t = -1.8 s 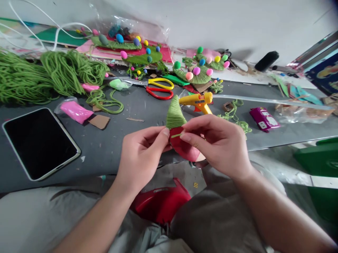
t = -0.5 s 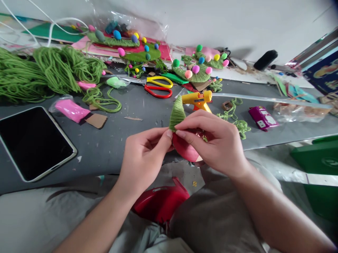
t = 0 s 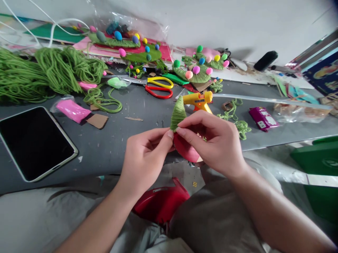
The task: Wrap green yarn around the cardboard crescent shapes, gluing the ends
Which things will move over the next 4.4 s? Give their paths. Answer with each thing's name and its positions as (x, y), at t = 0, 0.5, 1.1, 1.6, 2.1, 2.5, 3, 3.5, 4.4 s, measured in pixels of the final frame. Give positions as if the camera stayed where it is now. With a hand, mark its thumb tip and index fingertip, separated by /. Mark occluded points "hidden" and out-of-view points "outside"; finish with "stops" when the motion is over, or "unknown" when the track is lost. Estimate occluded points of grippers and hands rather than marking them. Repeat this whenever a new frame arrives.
red and brown cardboard crescent: (183, 147) (182, 147) (182, 147) (181, 147) (185, 146) (182, 143) (174, 140) (166, 132) (161, 126)
loose strand of green yarn: (239, 126) (240, 128) (239, 127) (239, 128) (214, 141) (211, 153) (203, 144) (197, 136) (223, 120)
left hand: (176, 135)/(178, 130) (175, 136)/(178, 133) (175, 137)/(178, 132) (176, 136)/(178, 132) (174, 130)/(176, 128) (165, 126)/(166, 124) (155, 120)/(155, 118) (142, 113)/(143, 112) (133, 111)/(129, 108)
right hand: (181, 130)/(180, 129) (185, 135)/(182, 133) (184, 134)/(187, 128) (185, 134)/(191, 129) (192, 134)/(191, 120) (197, 134)/(190, 131) (207, 125)/(202, 121) (208, 140)/(208, 126) (269, 102)/(279, 100)

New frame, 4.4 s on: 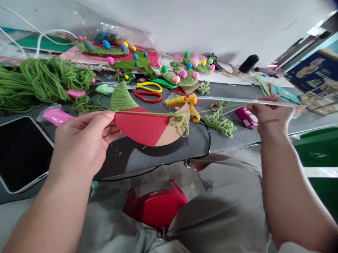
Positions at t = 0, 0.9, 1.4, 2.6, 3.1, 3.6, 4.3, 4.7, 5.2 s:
red and brown cardboard crescent: (147, 130) (146, 131) (149, 132) (148, 131) (147, 130) (151, 133) (172, 154) (175, 157) (172, 160)
loose strand of green yarn: (211, 121) (207, 122) (194, 125) (215, 123) (203, 127) (216, 124) (213, 124) (211, 124) (210, 125)
left hand: (118, 117)/(114, 114) (118, 116)/(117, 114) (122, 118)/(120, 115) (118, 116)/(116, 113) (117, 116)/(115, 113) (123, 119)/(121, 116) (158, 137)/(159, 136) (163, 139)/(162, 139) (160, 137)/(162, 136)
right hand: (249, 102)/(258, 100) (217, 121)/(215, 116) (201, 124)/(200, 125) (255, 103)/(257, 102) (204, 121)/(203, 120) (230, 119)/(226, 114) (182, 142)/(179, 143) (181, 142)/(181, 136) (175, 145)/(178, 146)

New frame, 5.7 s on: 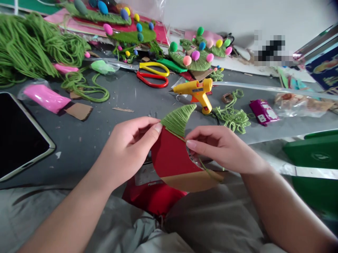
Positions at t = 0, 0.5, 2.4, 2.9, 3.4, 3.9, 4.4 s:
red and brown cardboard crescent: (171, 156) (173, 160) (143, 143) (149, 145) (154, 172) (152, 190) (156, 174)
left hand: (163, 129)/(167, 123) (166, 131)/(174, 126) (150, 111)/(142, 101) (156, 115)/(153, 105) (171, 139)/(171, 124) (177, 163)/(176, 149) (175, 146)/(172, 136)
right hand: (187, 147)/(186, 148) (179, 140)/(189, 152) (219, 135)/(220, 144) (193, 135)/(188, 122) (184, 151)/(181, 154) (180, 137)/(180, 142) (182, 151)/(182, 156)

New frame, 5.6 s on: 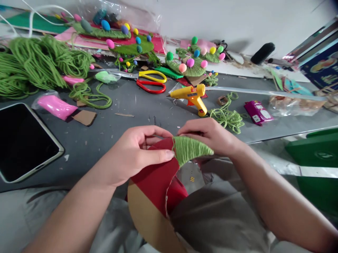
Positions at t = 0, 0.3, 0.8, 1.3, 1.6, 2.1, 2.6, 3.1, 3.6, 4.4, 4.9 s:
red and brown cardboard crescent: (154, 177) (155, 181) (155, 168) (154, 158) (154, 157) (152, 178) (147, 182) (148, 160) (155, 156) (155, 158) (154, 166)
left hand: (177, 151)/(174, 139) (176, 155)/(175, 147) (173, 143)/(171, 135) (168, 134)/(162, 121) (165, 132)/(159, 118) (174, 152)/(174, 144) (169, 155)/(174, 150) (163, 139)/(164, 130) (164, 126)/(160, 119) (171, 129)/(172, 124) (170, 143)/(173, 138)
right hand: (185, 137)/(180, 140) (177, 133)/(175, 137) (178, 146)/(175, 150) (178, 150)/(175, 154) (179, 146)/(176, 152) (185, 136)/(177, 136) (180, 140)/(178, 147) (174, 153)/(177, 161) (176, 147)/(188, 159) (184, 152)/(183, 157) (191, 139)/(190, 146)

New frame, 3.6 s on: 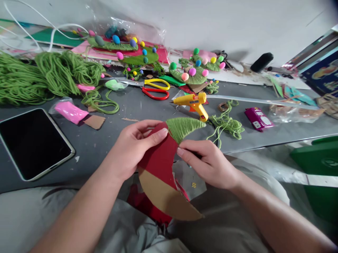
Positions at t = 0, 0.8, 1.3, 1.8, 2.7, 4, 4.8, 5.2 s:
red and brown cardboard crescent: (159, 159) (160, 160) (158, 169) (157, 154) (156, 149) (156, 161) (157, 147) (154, 160)
left hand: (168, 131)/(164, 125) (174, 134)/(175, 129) (173, 146)/(176, 142) (163, 133)/(164, 124) (157, 122)/(155, 112) (165, 138)/(167, 132) (157, 124)/(154, 113) (167, 132)/(168, 125)
right hand: (179, 151)/(191, 163) (186, 156)/(185, 161) (193, 144)/(192, 150) (185, 145)/(179, 148) (179, 143)/(184, 153) (183, 141)/(183, 145) (178, 147)/(178, 155) (187, 148)/(187, 151)

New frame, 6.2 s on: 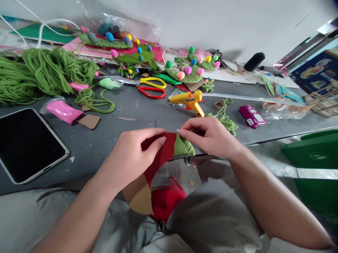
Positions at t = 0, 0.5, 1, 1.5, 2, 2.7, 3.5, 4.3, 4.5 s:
red and brown cardboard crescent: (155, 162) (155, 157) (151, 140) (148, 133) (147, 147) (148, 151) (145, 130) (145, 137) (146, 146)
loose strand of green yarn: (225, 122) (227, 122) (224, 122) (227, 123) (232, 122) stops
left hand: (166, 139)/(169, 133) (163, 135)/(165, 129) (150, 118)/(149, 110) (142, 108)/(140, 101) (156, 120)/(159, 113) (160, 127)/(163, 124) (139, 106)/(138, 100) (147, 110)/(147, 105) (156, 118)/(158, 113)
right hand: (180, 133)/(181, 138) (179, 127)/(180, 133) (172, 132)/(168, 136) (167, 128)/(162, 132) (172, 126)/(168, 129) (173, 120)/(172, 126) (163, 126)/(165, 136) (173, 122)/(177, 132) (171, 125)/(172, 129)

